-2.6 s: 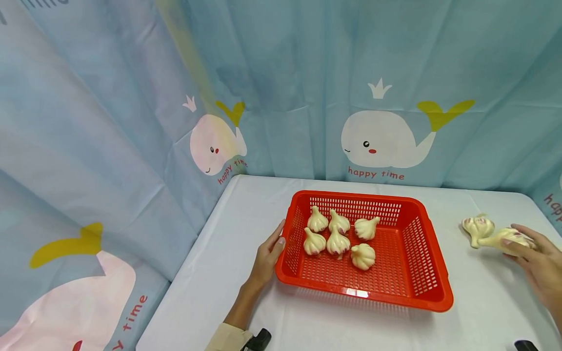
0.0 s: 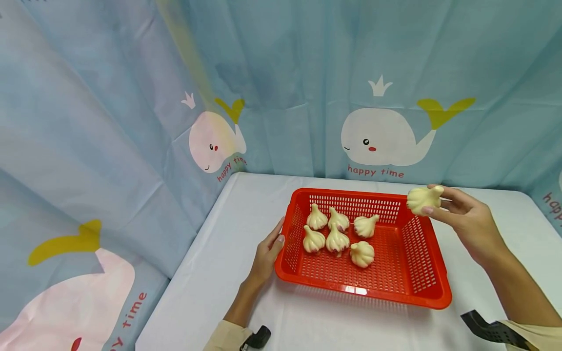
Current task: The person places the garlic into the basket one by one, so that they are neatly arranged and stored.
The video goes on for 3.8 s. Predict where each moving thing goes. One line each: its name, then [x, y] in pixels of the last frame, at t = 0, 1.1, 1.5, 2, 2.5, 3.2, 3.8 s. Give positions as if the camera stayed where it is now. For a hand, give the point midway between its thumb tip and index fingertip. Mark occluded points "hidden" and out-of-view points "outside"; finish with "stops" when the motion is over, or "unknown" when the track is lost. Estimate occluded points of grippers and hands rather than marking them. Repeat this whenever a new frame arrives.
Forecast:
white garlic bulb: [422, 200] [382, 193] [368, 198] [354, 205] [342, 215] [330, 229] [319, 242]
right hand: [424, 199] [382, 191] [368, 195] [352, 204] [341, 214] [326, 228] [315, 241]

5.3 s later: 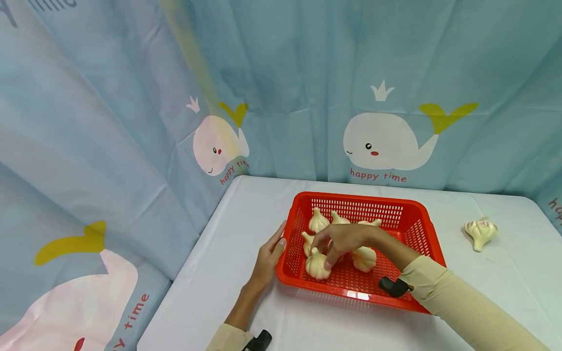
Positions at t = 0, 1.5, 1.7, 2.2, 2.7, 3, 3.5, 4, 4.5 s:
right hand: [314, 263] [311, 263] [312, 260] [320, 248] [343, 236] [362, 233] [399, 228] [441, 218] [474, 217]

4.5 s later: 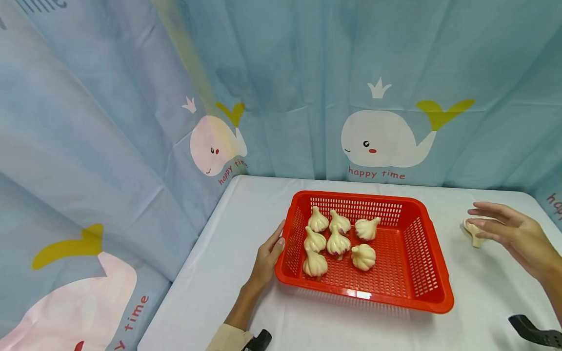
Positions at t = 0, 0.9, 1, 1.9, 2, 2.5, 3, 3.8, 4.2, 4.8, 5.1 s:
white garlic bulb: [477, 229] [477, 229] [477, 229] [481, 232] [480, 231] [479, 228] [469, 226] [458, 220] [448, 217] [431, 208] [420, 205]
right hand: [473, 214] [488, 214] [487, 216] [486, 226] [485, 224] [484, 227] [474, 220] [460, 218] [453, 217] [439, 209] [430, 205]

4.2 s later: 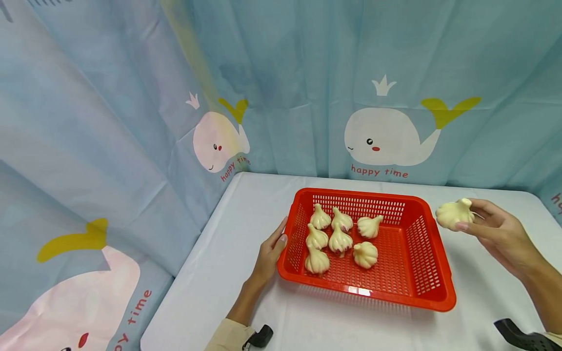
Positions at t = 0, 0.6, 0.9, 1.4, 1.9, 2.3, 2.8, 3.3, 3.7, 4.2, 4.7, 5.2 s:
white garlic bulb: [454, 214] [438, 205] [427, 200] [407, 194] [388, 192] [376, 195] [364, 202] [356, 217] [348, 225] [344, 238] [342, 248] [341, 258]
right hand: [456, 216] [442, 208] [434, 203] [410, 196] [390, 192] [377, 194] [364, 200] [357, 215] [348, 223] [341, 236] [339, 248] [337, 258]

